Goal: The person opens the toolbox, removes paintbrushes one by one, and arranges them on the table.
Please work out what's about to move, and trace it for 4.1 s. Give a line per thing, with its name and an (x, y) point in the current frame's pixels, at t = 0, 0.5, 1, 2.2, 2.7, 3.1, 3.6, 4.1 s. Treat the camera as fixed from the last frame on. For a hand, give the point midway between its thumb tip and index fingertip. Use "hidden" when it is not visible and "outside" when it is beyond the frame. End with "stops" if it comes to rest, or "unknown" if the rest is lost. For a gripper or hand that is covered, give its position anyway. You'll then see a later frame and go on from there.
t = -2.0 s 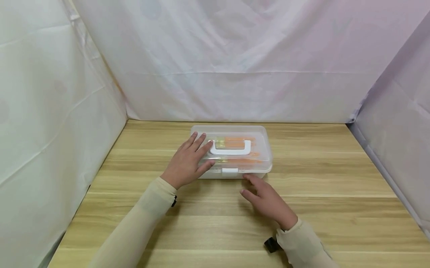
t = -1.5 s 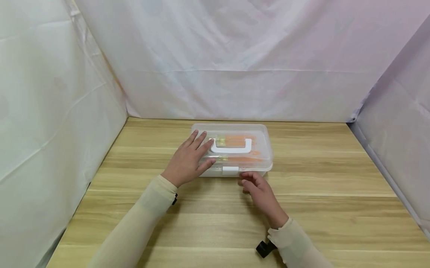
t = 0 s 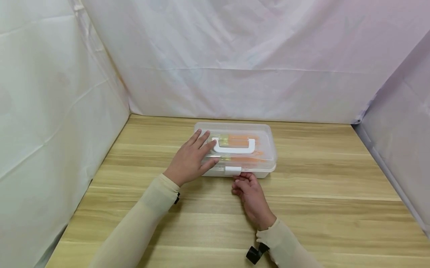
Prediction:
right hand: (238, 179) (238, 178) (237, 178) (241, 174) (240, 176) (240, 180) (238, 188) (240, 189)

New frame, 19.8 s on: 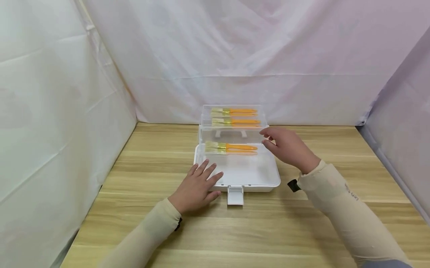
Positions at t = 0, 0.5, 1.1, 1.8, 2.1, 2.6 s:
right hand: (263, 138) (252, 144) (242, 147) (238, 145) (237, 147) unknown

